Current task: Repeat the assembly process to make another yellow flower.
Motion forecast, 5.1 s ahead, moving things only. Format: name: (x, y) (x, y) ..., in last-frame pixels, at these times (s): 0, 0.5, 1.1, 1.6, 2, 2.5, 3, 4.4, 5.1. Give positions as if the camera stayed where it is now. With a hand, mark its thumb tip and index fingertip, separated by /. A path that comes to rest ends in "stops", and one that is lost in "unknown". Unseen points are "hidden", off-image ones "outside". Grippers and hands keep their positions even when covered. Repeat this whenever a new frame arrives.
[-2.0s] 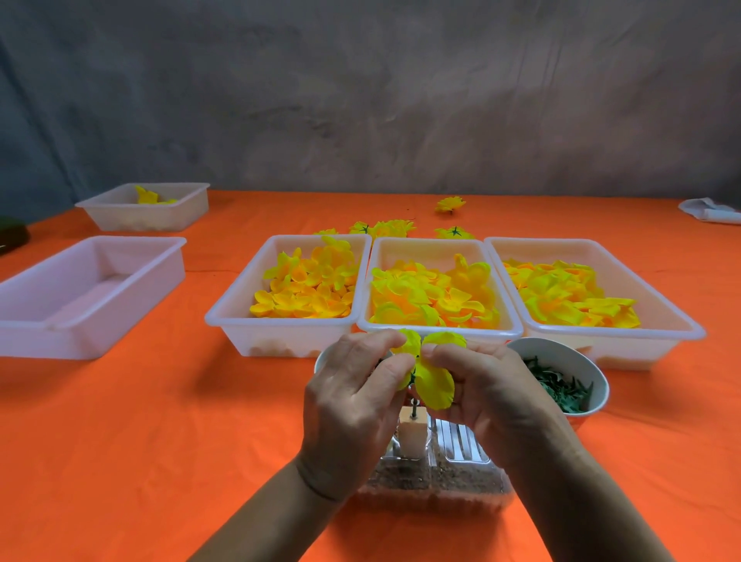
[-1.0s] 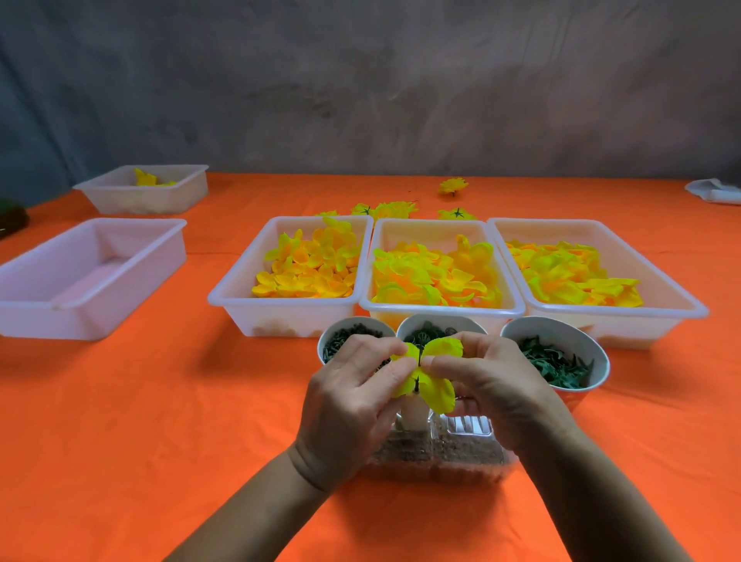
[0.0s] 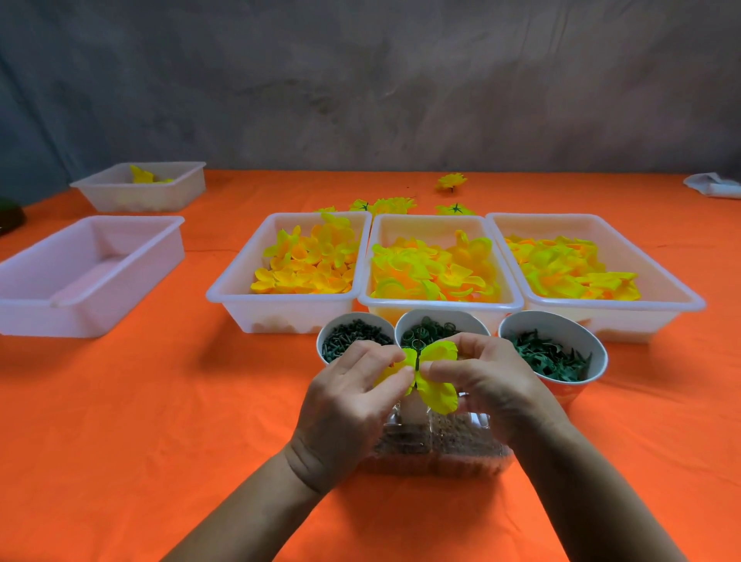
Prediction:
green plastic ring spacer: hidden hidden hidden hidden hidden hidden (426, 316) (442, 309) (426, 325)
left hand: (398, 365)/(399, 367) (379, 384)/(394, 360) (423, 368)/(419, 364) stops
right hand: (414, 371)/(419, 358) (420, 368)/(427, 337) (420, 373)/(418, 345) (420, 377)/(422, 353) (462, 327)/(455, 320) (421, 341)/(414, 342) (427, 313)/(427, 320) (447, 306)/(438, 302) (433, 337)/(425, 310)

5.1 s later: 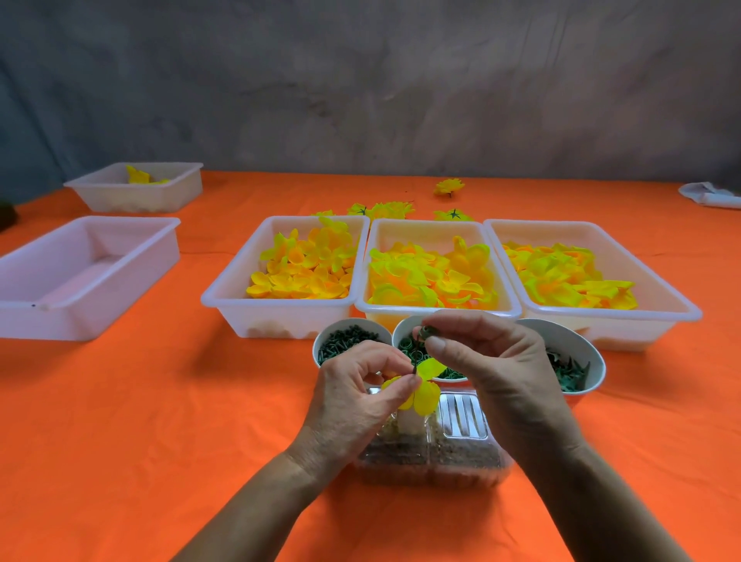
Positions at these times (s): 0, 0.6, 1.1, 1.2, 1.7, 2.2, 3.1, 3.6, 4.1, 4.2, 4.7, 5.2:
green plastic ring spacer: (425, 335) (414, 342) (414, 343) (414, 343) (415, 346) (414, 346) (415, 376) (415, 375) (413, 375) (414, 379) stops
right hand: (432, 348)/(425, 319) (416, 355)/(411, 331) (417, 360)/(414, 329) (416, 358)/(413, 327) (419, 361)/(421, 320) (421, 361)/(418, 326) (409, 387)/(414, 356) (420, 382)/(410, 365) (418, 383)/(414, 372) (418, 388)/(413, 376) (430, 374)/(418, 362) (413, 382)/(411, 375)

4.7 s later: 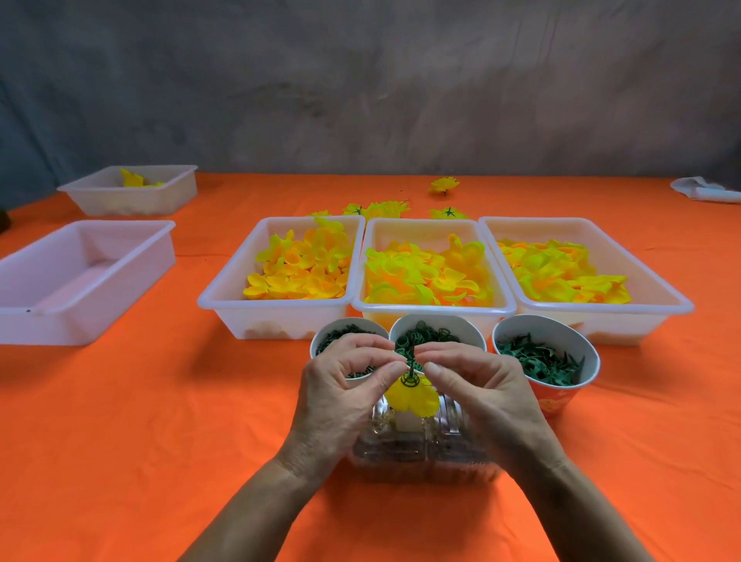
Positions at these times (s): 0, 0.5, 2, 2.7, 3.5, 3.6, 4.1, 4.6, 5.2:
large yellow five-petal layer: hidden hidden hidden (403, 278) (413, 263) (417, 255) (437, 237) (454, 212) (475, 201)
large yellow five-petal layer: hidden hidden hidden hidden hidden hidden (427, 259) (436, 256) (447, 278)
left hand: (406, 366)/(409, 362) (407, 372)/(410, 372) (415, 378)/(416, 375) (414, 377)/(416, 377) (415, 376)/(413, 374) (415, 375)/(413, 373) (414, 378)/(412, 377) (420, 375)/(413, 365) (416, 378)/(413, 367)
right hand: (426, 371)/(414, 360) (409, 380)/(408, 373) (428, 290)/(424, 285) (411, 288)/(408, 283) (426, 269)/(425, 263) (427, 267)/(426, 256) (440, 238)/(436, 233) (450, 217)/(463, 215) (475, 202)/(478, 207)

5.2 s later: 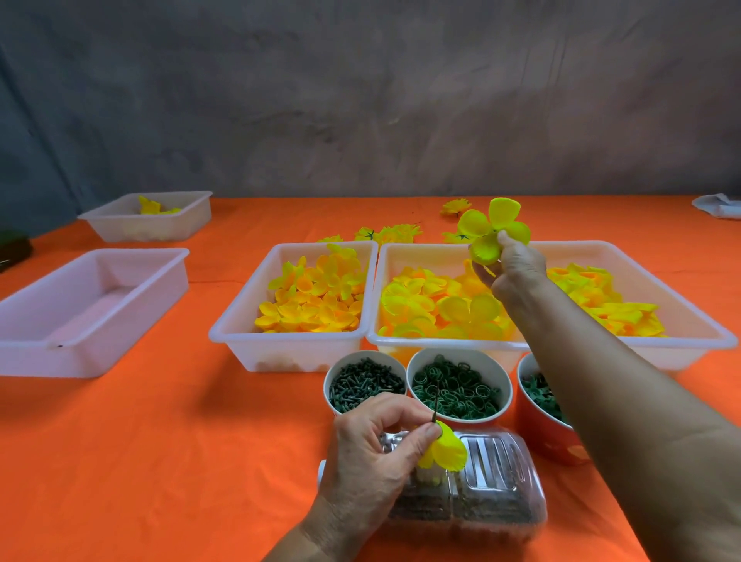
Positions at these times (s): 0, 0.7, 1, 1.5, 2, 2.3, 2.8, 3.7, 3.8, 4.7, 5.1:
small yellow petal layer: (443, 448) (444, 448) (444, 449) (444, 451) (444, 452) (444, 452) (445, 452) (445, 454) (445, 455) (444, 462) (452, 465)
large yellow five-petal layer: (493, 229) (439, 304) (443, 338) (441, 390) (444, 382) (442, 376) (437, 389) (431, 401) (430, 406) (434, 420) (436, 419)
left hand: (439, 428)/(436, 416) (437, 424)/(433, 428) (440, 428)/(437, 413) (442, 430)/(437, 428) (439, 425)/(440, 428) (441, 428)/(441, 432) (438, 428)/(441, 431) (439, 426)/(437, 426) (436, 424)/(434, 421) (434, 445)/(438, 443) (382, 417)/(418, 408)
right hand: (493, 230)/(496, 234) (429, 315)/(436, 305) (438, 339)/(445, 344) (441, 394)/(437, 377) (447, 385)/(441, 377) (441, 391)/(427, 377) (433, 389)/(424, 382) (453, 382)/(439, 376) (454, 380)/(438, 377) (449, 409)/(431, 410) (447, 421)/(435, 414)

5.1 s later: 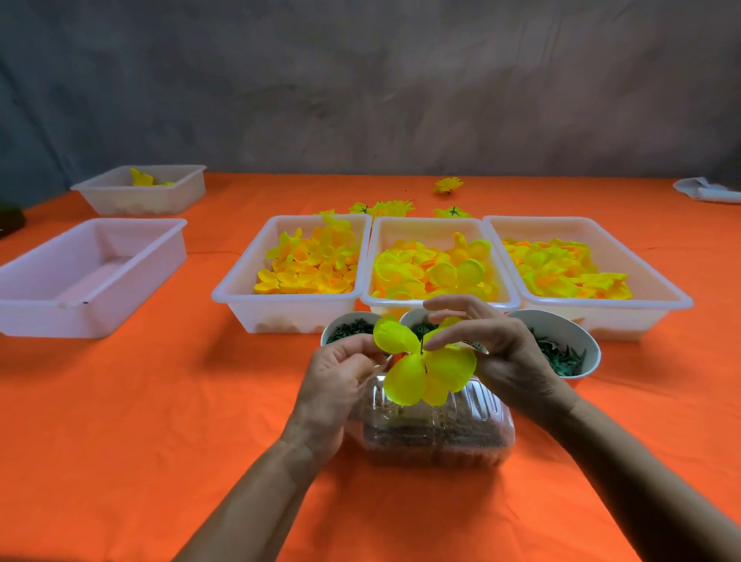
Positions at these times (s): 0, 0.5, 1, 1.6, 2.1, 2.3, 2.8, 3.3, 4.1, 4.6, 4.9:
large yellow five-petal layer: (423, 358) (421, 354) (420, 356) (420, 359) (421, 364) (420, 365) (419, 368) (420, 369) (421, 375) stops
left hand: (375, 360)/(407, 349) (399, 340)/(396, 349) (397, 342)/(397, 354) (413, 346)/(405, 336) (415, 356)/(404, 337) (414, 358)/(404, 336) (413, 362)/(403, 345) (409, 364)/(405, 362) (441, 365)/(434, 353) (431, 365)/(427, 362) (431, 365)/(427, 361)
right hand: (432, 358)/(422, 352) (443, 348)/(435, 316) (457, 327)/(447, 314) (428, 350)/(430, 316) (427, 364)/(422, 331) (423, 364)/(421, 331) (421, 364)/(421, 333) (423, 364)/(420, 342) (423, 371)/(421, 341) stops

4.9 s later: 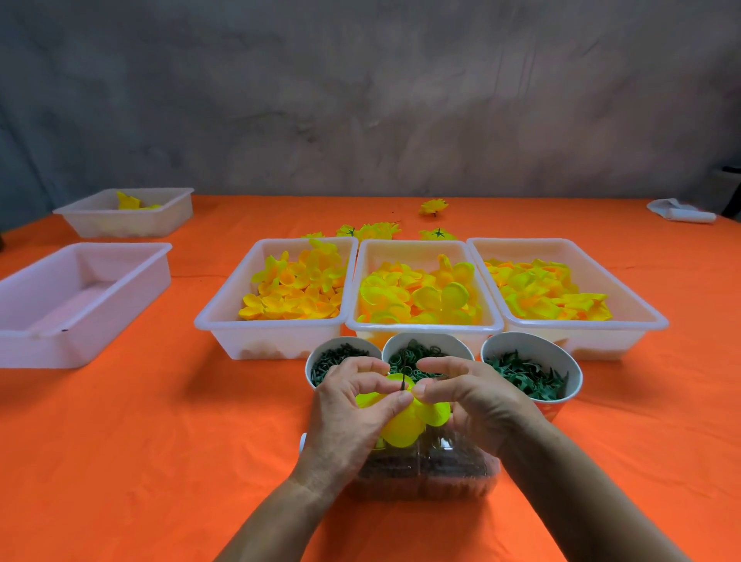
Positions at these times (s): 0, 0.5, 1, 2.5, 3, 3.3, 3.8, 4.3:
large yellow five-petal layer: (441, 302) (441, 302) (441, 302) (437, 283) (443, 273) (437, 284) (418, 324) (417, 337)
right hand: (412, 399)/(409, 367) (415, 392)/(412, 362) (419, 388)/(416, 368) (452, 279)/(463, 290) (447, 277)/(458, 269) (438, 279)/(447, 270) (408, 328)/(423, 312) (409, 335)/(414, 322)

